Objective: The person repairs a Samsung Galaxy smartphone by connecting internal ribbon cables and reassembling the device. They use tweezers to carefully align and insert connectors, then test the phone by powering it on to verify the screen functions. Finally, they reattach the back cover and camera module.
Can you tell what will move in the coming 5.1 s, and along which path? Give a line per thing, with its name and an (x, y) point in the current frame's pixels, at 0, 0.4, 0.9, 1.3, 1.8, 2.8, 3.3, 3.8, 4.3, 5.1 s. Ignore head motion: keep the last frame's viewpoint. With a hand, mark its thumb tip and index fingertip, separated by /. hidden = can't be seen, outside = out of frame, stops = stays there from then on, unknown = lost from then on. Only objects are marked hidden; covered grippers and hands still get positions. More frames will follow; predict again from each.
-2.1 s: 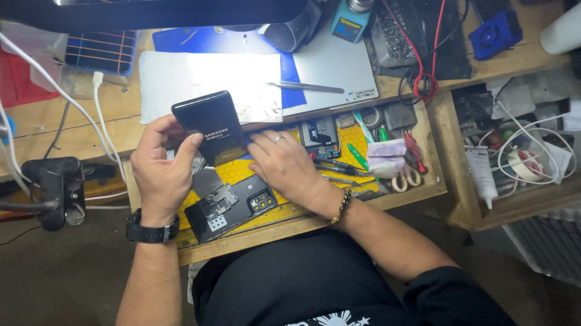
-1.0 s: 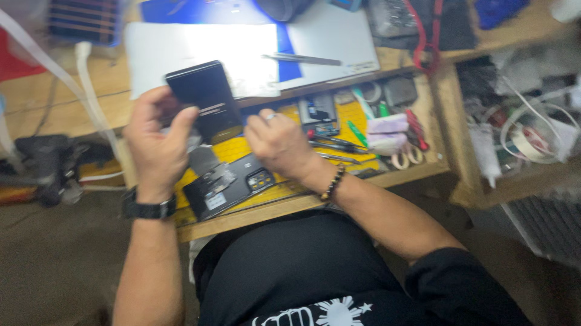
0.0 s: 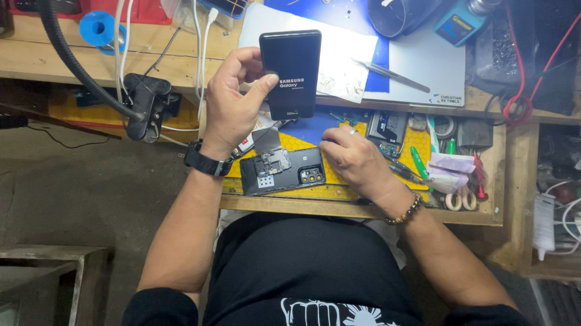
black Samsung Galaxy smartphone: (290, 75) (304, 86) (326, 117) (328, 123) (330, 123) (312, 104) (310, 106) (310, 107) stops
opened phone with green circuit board and white battery: (252, 138) (252, 138) (252, 138) (269, 125) (259, 130) (249, 144) (243, 126) stops
left hand: (275, 77)/(268, 55) (288, 89)/(282, 68) (308, 114)/(309, 95) (276, 132)/(276, 111) (258, 153)/(247, 116) (251, 150)/(240, 128) (294, 126)/(283, 101) (296, 128)/(281, 100) (289, 124)/(284, 122) (277, 128)/(283, 122)
right hand: (326, 155)/(323, 146) (328, 166)/(324, 158) (334, 139)/(338, 110) (331, 132)/(327, 115) (332, 133)/(329, 118) (318, 119)/(324, 85) (317, 120)/(331, 77) (321, 127)/(336, 78) (321, 129)/(338, 81) (324, 129)/(339, 86)

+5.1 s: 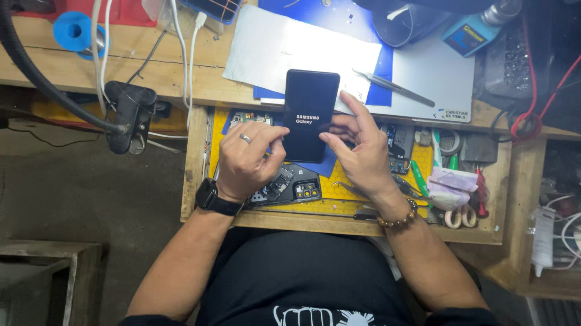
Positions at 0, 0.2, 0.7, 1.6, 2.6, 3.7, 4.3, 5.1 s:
left hand: (275, 136)/(283, 130) (277, 139)/(284, 133) (285, 134)/(287, 129) (288, 132)/(286, 130) (287, 133)/(285, 129) (294, 132)/(289, 128) (293, 135)/(288, 122) (296, 134)/(291, 120)
right hand: (325, 135)/(342, 90) (324, 134)/(342, 91) (321, 136)/(339, 90) (322, 136)/(338, 90) (322, 137)/(338, 92) outside (555, 68)/outside (546, 66)/(574, 39)

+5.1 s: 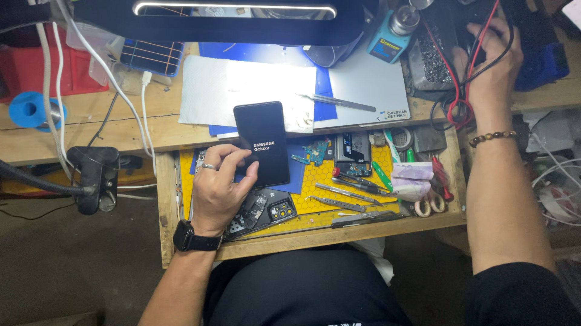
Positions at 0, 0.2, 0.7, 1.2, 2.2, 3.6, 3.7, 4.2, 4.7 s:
right hand: (460, 59)/(472, 34) (464, 62)/(473, 36) (462, 59)/(477, 31) (466, 59)/(484, 30) (463, 53)/(478, 27) (468, 61)/(480, 30) (467, 61)/(480, 30) (471, 60)/(486, 27) (472, 59)/(485, 28)

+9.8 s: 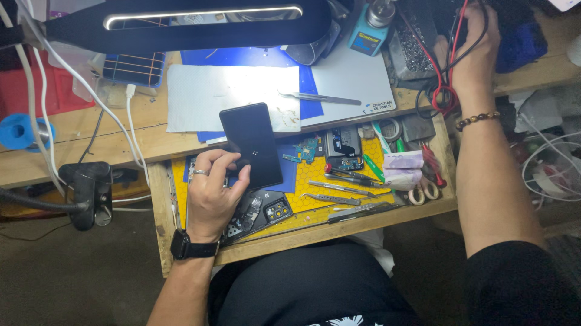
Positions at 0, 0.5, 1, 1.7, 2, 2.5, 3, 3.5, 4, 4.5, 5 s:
right hand: (450, 48)/(464, 20) (445, 42)/(458, 13) (448, 41)/(466, 6) (446, 47)/(459, 19) (447, 43)/(460, 17) (446, 49)/(458, 21) (448, 50)/(457, 22) (448, 50)/(457, 22) stops

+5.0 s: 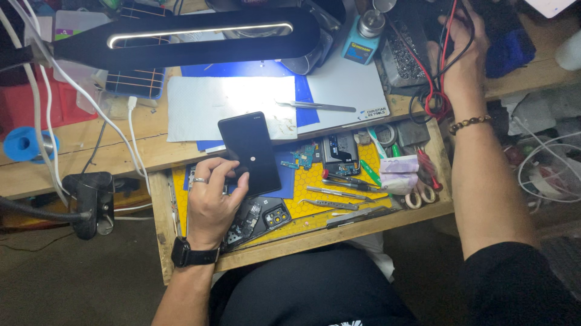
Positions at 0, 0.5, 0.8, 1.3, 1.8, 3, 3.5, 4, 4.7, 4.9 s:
left hand: (246, 175)/(236, 163) (244, 175)/(236, 163) (244, 175)/(235, 163) (245, 175)/(236, 164) (245, 176)/(235, 164) (222, 176)/(217, 162) (225, 180)/(216, 159) (243, 182)/(218, 158) (270, 191)/(217, 158) (272, 191)/(216, 158)
right hand: (433, 52)/(443, 25) (435, 51)/(445, 27) (434, 51)/(444, 28) (437, 54)/(442, 25) (440, 55)/(444, 27) (281, 193)/(264, 179) (282, 195)/(260, 183) (273, 190)/(274, 154) stops

